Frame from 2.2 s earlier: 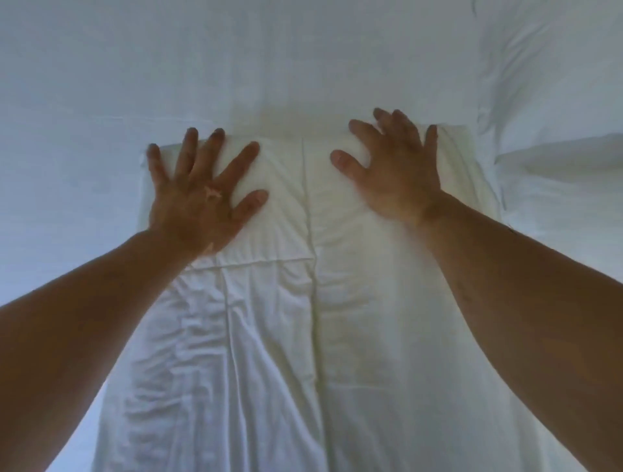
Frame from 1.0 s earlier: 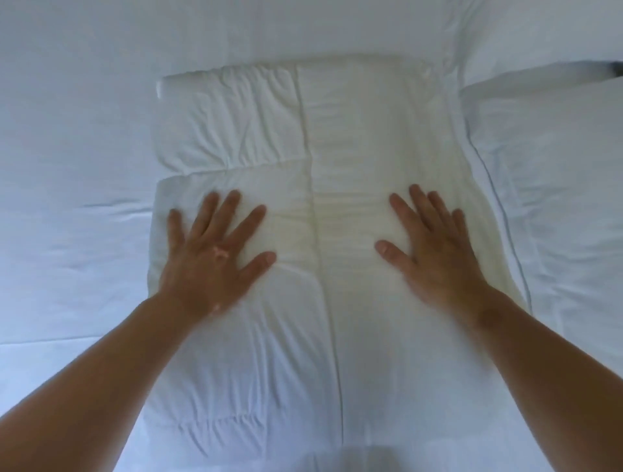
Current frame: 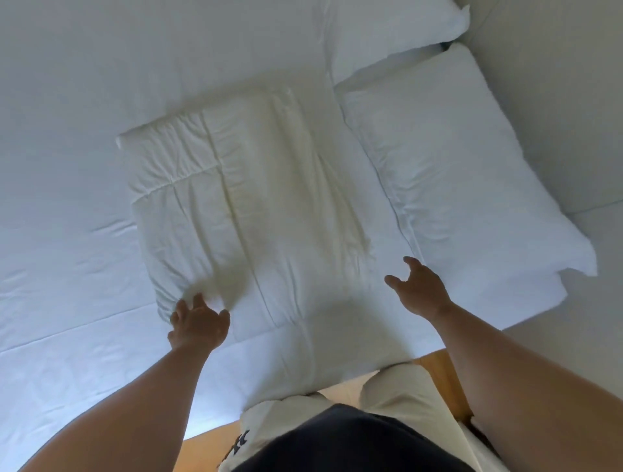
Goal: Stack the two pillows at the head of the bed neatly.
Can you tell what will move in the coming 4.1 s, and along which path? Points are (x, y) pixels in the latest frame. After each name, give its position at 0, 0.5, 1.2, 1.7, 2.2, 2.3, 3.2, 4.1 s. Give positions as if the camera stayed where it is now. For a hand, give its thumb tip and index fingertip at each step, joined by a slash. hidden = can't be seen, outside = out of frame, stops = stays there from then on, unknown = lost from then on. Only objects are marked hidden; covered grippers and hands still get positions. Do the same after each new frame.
folded white quilt: (248, 214) (248, 214) (248, 214) (248, 214) (248, 214) (248, 214) (248, 214) (257, 225)
smooth white pillow: (462, 175) (462, 175) (459, 172) (485, 184) (221, 227) (147, 253) (84, 297) (84, 297)
left hand: (226, 311)/(197, 299) (461, 221)/(425, 229) (464, 190)/(439, 183) (481, 172)/(439, 154) (59, 288)/(29, 233) outside (93, 345)/(67, 332) (186, 226)/(182, 229)
right hand: (388, 276)/(407, 259) (513, 192)/(533, 182) (513, 168)/(507, 153) (548, 170)/(575, 114) (226, 260)/(255, 171) (120, 297)/(139, 210) (118, 322)/(127, 279) (294, 189)/(316, 176)

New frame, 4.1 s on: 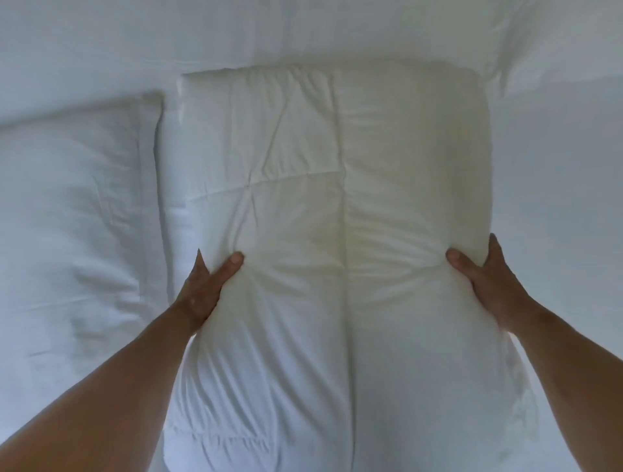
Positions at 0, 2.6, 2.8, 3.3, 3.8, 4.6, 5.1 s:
folded white quilt: (346, 277) (565, 317) (551, 317) (531, 332) (521, 309) stops
left hand: (245, 255)/(232, 246) outside outside outside outside outside outside
right hand: (442, 251)/(463, 231) outside outside outside outside outside outside

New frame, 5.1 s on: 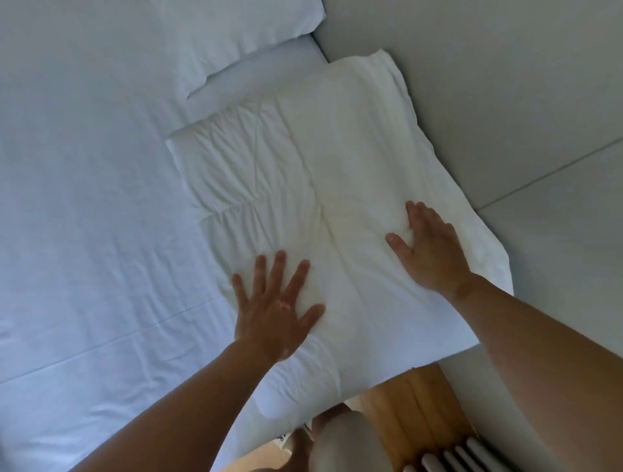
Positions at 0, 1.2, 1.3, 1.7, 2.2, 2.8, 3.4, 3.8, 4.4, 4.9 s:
wrinkled white pillow: (238, 29) (238, 29) (238, 29) outside outside outside outside (357, 147) (307, 50) (341, 93)
left hand: (321, 303)/(302, 259) (224, 91)/(203, 58) (221, 83)/(202, 36) (204, 41)/(207, 31) (198, 48)/(212, 28) (178, 35)/(158, 66) outside (318, 316)/(276, 238) (247, 107)/(205, 117) (305, 111)/(272, 83)
right hand: (390, 234)/(412, 203) (296, 109)/(313, 93) (295, 107)/(312, 93) (296, 109)/(312, 93) (284, 1)/(297, 49) (263, 60)/(278, 66) outside (434, 332)/(440, 329) (373, 79)/(424, 87) (439, 67)/(449, 36)

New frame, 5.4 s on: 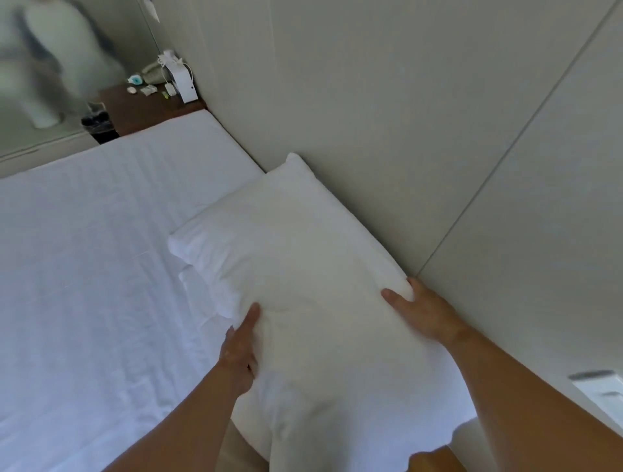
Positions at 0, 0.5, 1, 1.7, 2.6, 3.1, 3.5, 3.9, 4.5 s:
wrinkled white pillow: (326, 311) (328, 307) (320, 310) (371, 245) stops
left hand: (267, 303)/(259, 316) (282, 329)/(253, 310) (328, 321)/(302, 288) outside outside outside outside outside unknown
right hand: (382, 289)/(406, 278) (376, 285)/(384, 267) (418, 318)/(432, 317) outside outside outside outside outside outside

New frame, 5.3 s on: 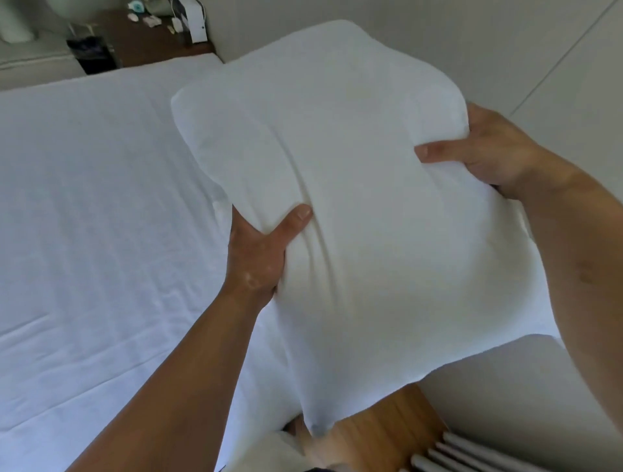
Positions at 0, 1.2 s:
left hand: (310, 211)/(268, 181) (328, 159)/(278, 164)
right hand: (416, 157)/(415, 116) (397, 172)/(401, 171)

